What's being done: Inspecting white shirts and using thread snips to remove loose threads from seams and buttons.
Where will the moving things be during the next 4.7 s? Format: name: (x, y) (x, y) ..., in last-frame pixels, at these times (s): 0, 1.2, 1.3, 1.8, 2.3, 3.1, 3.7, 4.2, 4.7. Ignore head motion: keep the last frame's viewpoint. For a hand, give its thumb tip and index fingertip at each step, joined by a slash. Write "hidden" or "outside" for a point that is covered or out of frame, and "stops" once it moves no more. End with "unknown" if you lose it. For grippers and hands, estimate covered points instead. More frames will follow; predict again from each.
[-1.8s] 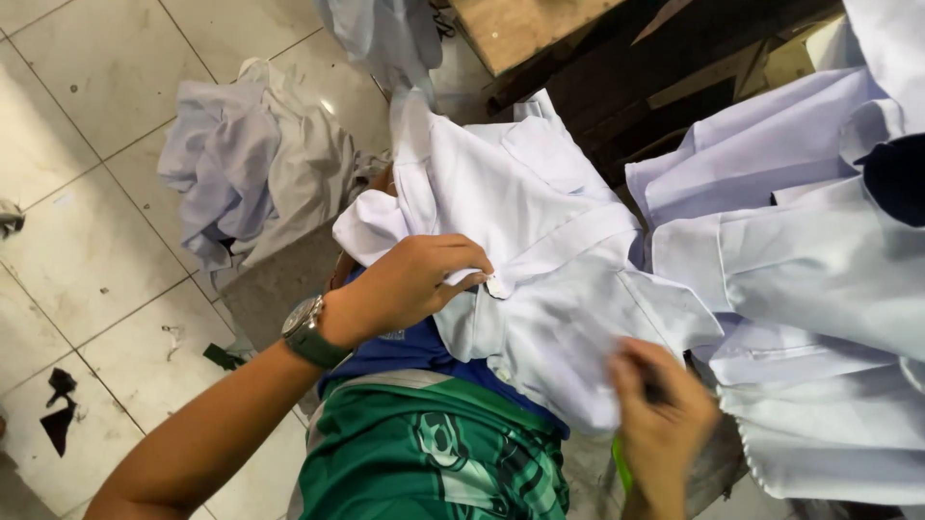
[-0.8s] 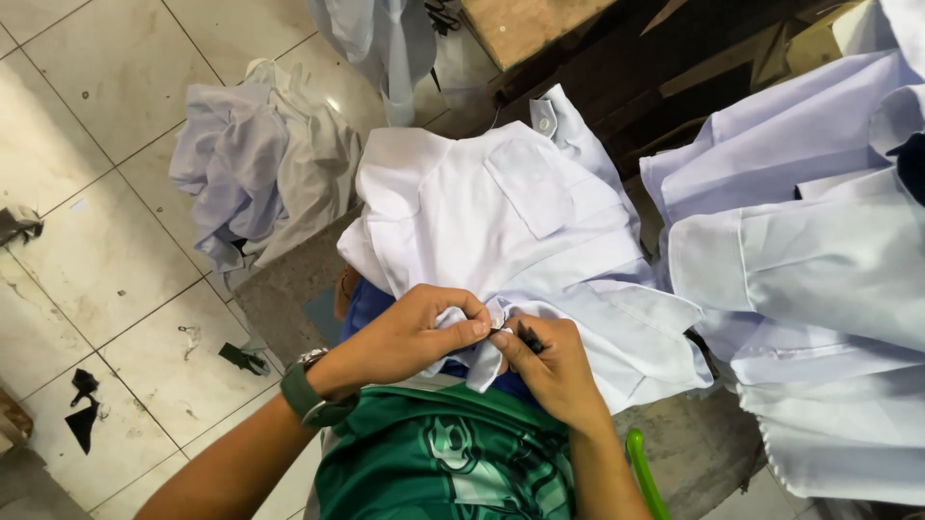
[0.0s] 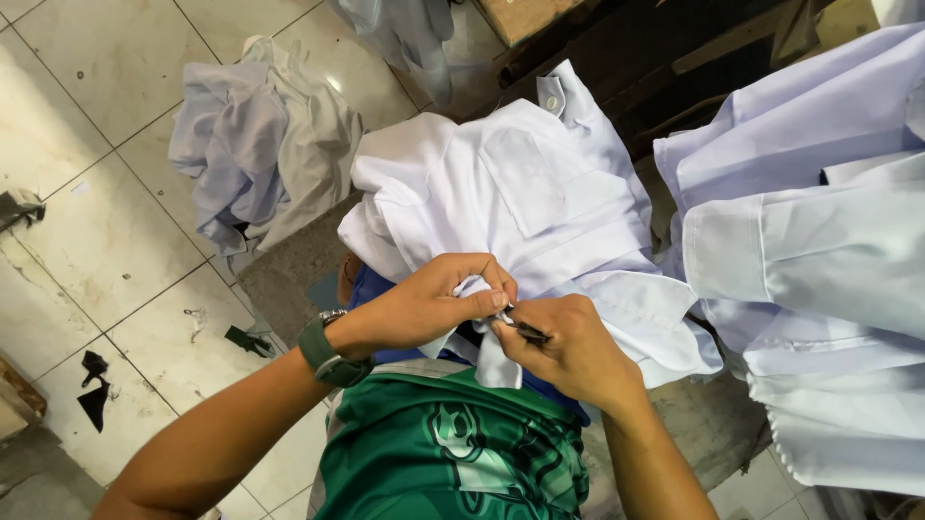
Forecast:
white shirt with navy trim: (520, 238) (502, 250) (502, 251) (502, 242) (495, 246) (477, 252) (474, 255) (453, 303) (437, 270)
black thread snips: (525, 328) (495, 325) hidden hidden hidden (505, 307) (501, 311) (635, 310) (651, 376)
left hand: (506, 297)/(496, 306) (483, 321)/(493, 309) (485, 328)/(493, 323) (477, 289)/(485, 295) (462, 303)/(462, 306) (393, 299)/(392, 289) (377, 310)/(375, 299) (70, 252)/(100, 321) (236, 96)/(210, 69)
right hand: (494, 327)/(531, 348) (485, 346)/(486, 340) (477, 355)/(481, 345) (481, 324)/(478, 321) (454, 329)/(458, 324) (446, 317)/(473, 329) (443, 327)/(447, 312) (602, 312)/(600, 323) (609, 359)/(623, 388)

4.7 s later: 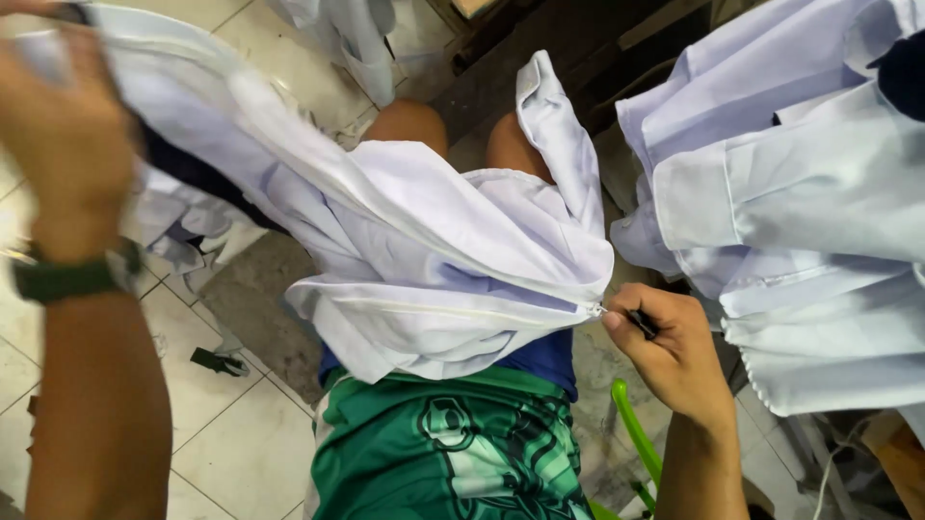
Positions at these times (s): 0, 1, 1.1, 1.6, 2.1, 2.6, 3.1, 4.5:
white shirt with navy trim: (419, 238) (470, 211) (474, 208) (473, 193) (467, 263) (471, 244) (439, 229) (441, 201)
black thread snips: (640, 322) (588, 292) (589, 293) (592, 279) (698, 378) (642, 309) (592, 247) (615, 300)
left hand: (178, 66)/(144, 34) (532, 292)/(534, 269) (525, 304)/(540, 236) (529, 265)/(530, 271) outside/(342, 41) (448, 200)/(449, 147) (404, 349)/(424, 332) (464, 268)/(457, 250)
right hand: (598, 311)/(614, 338) (532, 290)/(544, 288) (530, 296)/(544, 297) (541, 272)/(542, 278) (654, 388)/(663, 367) (657, 482)/(678, 461) (575, 254)/(596, 246) (607, 279)/(601, 288)

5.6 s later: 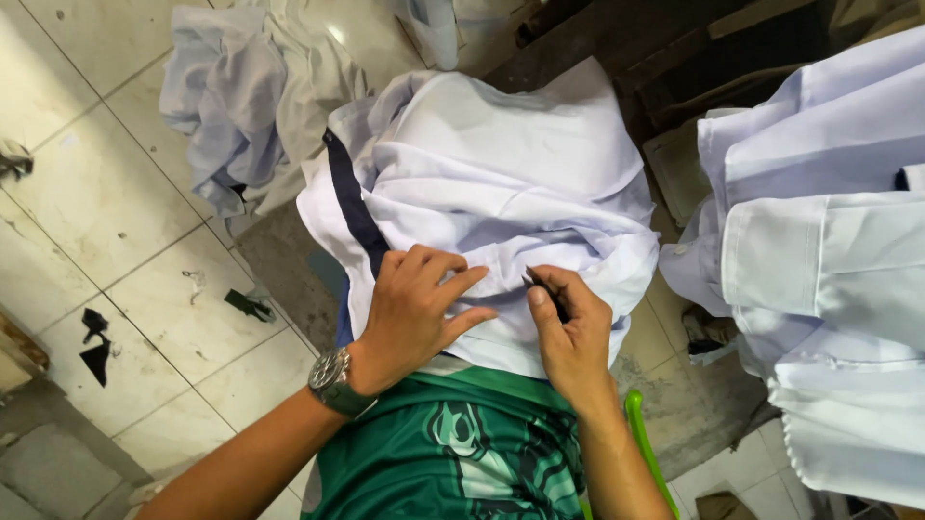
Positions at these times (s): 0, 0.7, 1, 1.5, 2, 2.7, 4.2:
black thread snips: (548, 295) (565, 269) (602, 258) (515, 301) (536, 302) (539, 296) (643, 292)
left hand: (493, 306)/(482, 277) (483, 293)/(476, 284) (490, 285)/(480, 288) (478, 286)/(469, 290) (414, 218)/(417, 211) (499, 288)/(497, 288) (492, 299)/(499, 262)
right hand: (535, 282)/(528, 272) (581, 245)/(546, 253) (615, 236)/(575, 246) (495, 311)/(513, 304) (512, 297)/(520, 304) (516, 296)/(527, 305) (612, 285)/(628, 269)

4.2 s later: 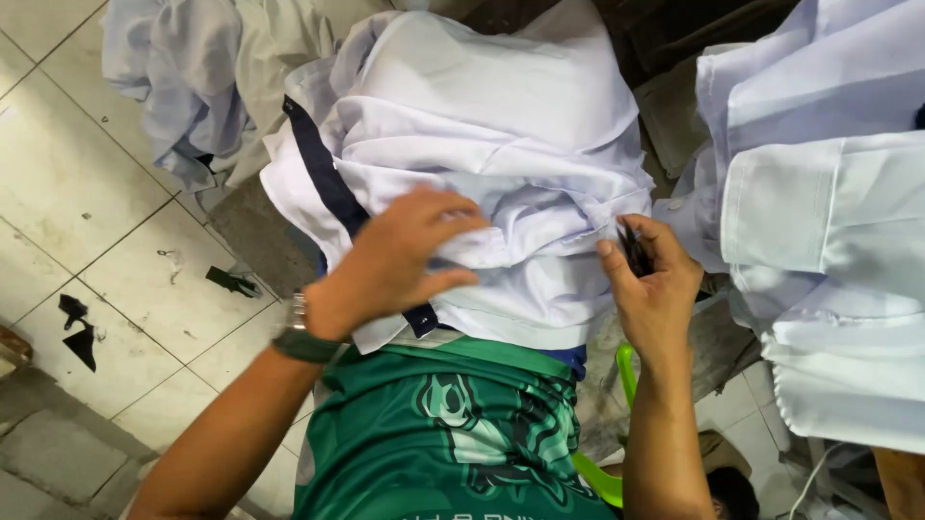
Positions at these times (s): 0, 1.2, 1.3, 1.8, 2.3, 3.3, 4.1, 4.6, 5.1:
white shirt with navy trim: (465, 170) (452, 174) (453, 173) (455, 176) (455, 174) (460, 229) (491, 220) (469, 238) (449, 216)
black thread snips: (633, 250) (503, 276) (494, 274) (491, 272) (504, 274) (622, 258) (644, 246) (674, 271) (612, 225)
left hand: (471, 268)/(476, 227) (468, 250)/(452, 257) (473, 252)/(451, 259) (478, 254)/(453, 257) (462, 253)/(449, 260) (239, 313)/(257, 267) (485, 368)/(511, 347) unknown
right hand: (599, 243)/(616, 226) (480, 286)/(508, 272) (471, 286)/(504, 273) (470, 279)/(505, 268) (484, 282)/(510, 277) (604, 246)/(613, 231) (619, 236)/(615, 221) (639, 255)/(648, 254) unknown

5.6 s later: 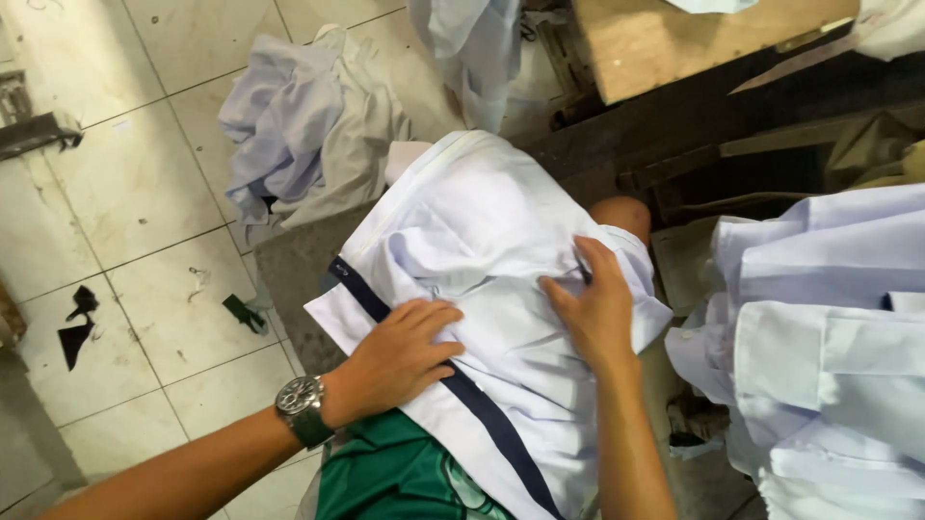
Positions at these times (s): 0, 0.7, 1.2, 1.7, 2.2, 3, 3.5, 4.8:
white shirt with navy trim: (484, 303) (493, 322) (526, 304) (538, 321) (554, 330) (538, 333) (528, 330) (515, 326)
black thread snips: (584, 266) (599, 253) (684, 304) (701, 336) (698, 345) (641, 328) (615, 339) hidden
left hand: (453, 367)/(459, 349) (481, 290)/(498, 280) (593, 320)/(594, 322) (609, 337)/(626, 297) (637, 324)/(646, 328) (554, 299)/(555, 263) (488, 330)/(501, 322) (492, 195)/(497, 149)
right hand: (546, 284)/(573, 245) (566, 263)/(563, 254) (639, 293)/(633, 292) (658, 312)/(642, 321) (651, 329)/(640, 333) (600, 328)/(606, 314) (583, 345)/(575, 335) (530, 316)/(507, 326)

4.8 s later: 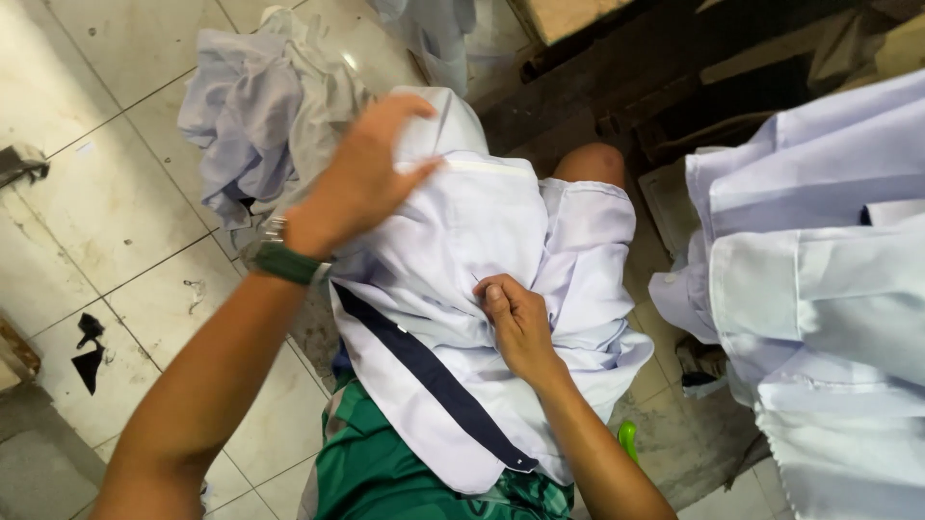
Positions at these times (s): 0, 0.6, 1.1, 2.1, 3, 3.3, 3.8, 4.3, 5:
white shirt with navy trim: (477, 296) (477, 295) (481, 305) (505, 294) (525, 275) (534, 277) (567, 277) (507, 276) (474, 271)
black thread snips: hidden (511, 292) (539, 303) (578, 301) (612, 304) (609, 297) (610, 287) (600, 307) (572, 409)
left hand: (430, 162)/(425, 111) (481, 232)/(480, 231) (486, 297)/(504, 238) (524, 292)/(521, 233) (530, 283)/(543, 224) (531, 278)/(547, 231) (528, 276)/(539, 223) (378, 305)/(371, 279) (289, 287)/(313, 231)
right hand: (492, 283)/(474, 297) (493, 294)/(501, 285) (516, 302)/(531, 299) (551, 305)/(560, 287) (583, 298)/(603, 298) (580, 289)/(585, 298) (583, 286)/(591, 283) (572, 310)/(594, 290) (569, 425)/(567, 433)

